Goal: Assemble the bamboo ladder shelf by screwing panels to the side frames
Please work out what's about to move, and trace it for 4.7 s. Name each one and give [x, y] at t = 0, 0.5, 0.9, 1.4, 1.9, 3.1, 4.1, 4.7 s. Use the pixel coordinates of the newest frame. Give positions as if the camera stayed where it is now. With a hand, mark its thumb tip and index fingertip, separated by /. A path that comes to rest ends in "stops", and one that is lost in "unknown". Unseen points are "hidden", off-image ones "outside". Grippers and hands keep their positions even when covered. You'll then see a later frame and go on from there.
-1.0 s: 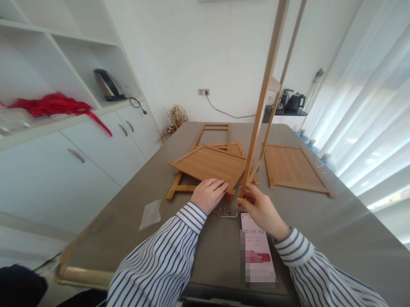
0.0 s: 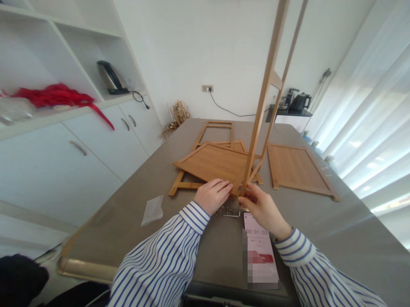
bamboo ladder side frame: [276, 80] [277, 80] [292, 85] [277, 80] [262, 81] [281, 79] [300, 78] [299, 81]

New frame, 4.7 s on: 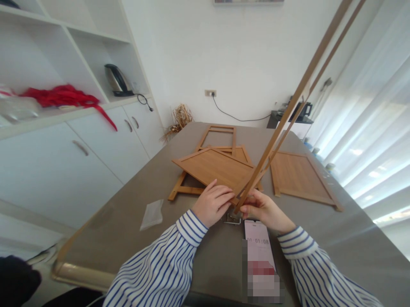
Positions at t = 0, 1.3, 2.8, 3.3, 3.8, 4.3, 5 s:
bamboo ladder side frame: [304, 92] [258, 95] [249, 88] [245, 89] [243, 89] [247, 90] [241, 98]
metal hex key: [233, 223] [233, 223] [234, 208] [233, 205] [231, 203] [229, 203] [227, 202]
left hand: [229, 202]/[236, 197] [235, 187]/[238, 180] [232, 186]/[232, 179] [231, 186]/[231, 179] [231, 186]/[230, 179] [230, 187]/[229, 181] [228, 185]/[226, 180]
right hand: [244, 210]/[239, 198] [233, 207]/[230, 201] [241, 213]/[242, 216] [238, 209]/[239, 213] [235, 209]/[237, 214] [233, 208]/[234, 212] [231, 207]/[231, 211]

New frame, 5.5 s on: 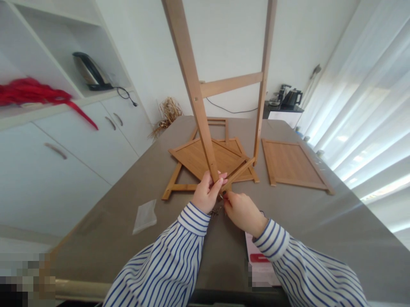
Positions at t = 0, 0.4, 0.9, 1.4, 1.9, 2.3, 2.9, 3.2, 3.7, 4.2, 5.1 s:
bamboo ladder side frame: [231, 84] [234, 85] [229, 86] [220, 85] [221, 86] [222, 86] stops

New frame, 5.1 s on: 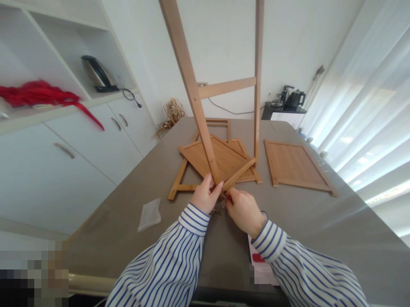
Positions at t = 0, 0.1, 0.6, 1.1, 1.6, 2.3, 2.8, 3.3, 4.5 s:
bamboo ladder side frame: [227, 87] [226, 87] [237, 88] [261, 91] [269, 92] [299, 91] [290, 90] [290, 90] [276, 92]
metal hex key: [224, 195] [224, 195] [232, 187] hidden hidden hidden hidden hidden hidden
left hand: [223, 185]/[220, 175] [223, 185]/[221, 176] [225, 186]/[224, 177] [227, 191]/[227, 179] [212, 178]/[206, 180] [229, 186]/[219, 184] [230, 188]/[220, 187] [230, 190]/[208, 179] [236, 201]/[236, 197]
right hand: [230, 199]/[227, 199] [230, 199]/[227, 200] [237, 192]/[229, 183] [218, 174]/[223, 174] [221, 174]/[229, 176] [237, 178]/[243, 177] [236, 179]/[242, 176] [236, 179]/[241, 178] [234, 176]/[240, 178]

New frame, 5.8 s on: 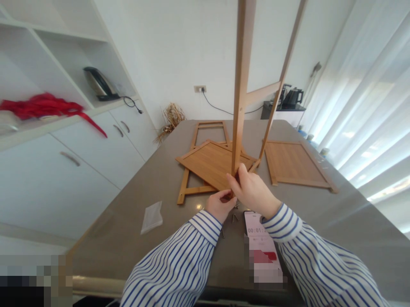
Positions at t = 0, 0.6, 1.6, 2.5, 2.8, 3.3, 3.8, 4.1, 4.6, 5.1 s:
bamboo ladder side frame: [263, 93] [260, 92] [262, 93] [256, 92] [244, 92] [240, 92] [235, 95] [235, 94] [247, 87] [252, 85]
bamboo shelf panel: [215, 165] [215, 165] [216, 164] [217, 164] [219, 164] [224, 165] stops
metal hex key: hidden hidden hidden hidden [246, 185] [254, 182] stops
right hand: [229, 177]/[236, 177] [230, 177]/[237, 178] [231, 176]/[237, 178] [236, 181]/[235, 179] [251, 189]/[242, 183] [259, 185]/[255, 180] [249, 175]/[248, 180] [247, 172]/[247, 179] [250, 174]/[249, 179] [250, 174]/[251, 180]

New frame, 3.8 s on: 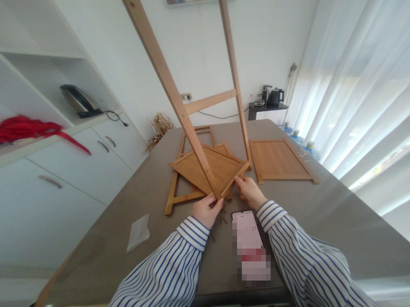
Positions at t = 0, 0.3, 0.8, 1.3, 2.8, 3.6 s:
bamboo ladder side frame: [210, 101] [211, 101] [220, 94] [224, 91] [249, 89] [301, 116]
left hand: [223, 200]/[225, 195] [222, 200]/[225, 196] [222, 200]/[225, 194] [223, 201]/[226, 194] [221, 200]/[223, 196] [220, 203]/[213, 196]

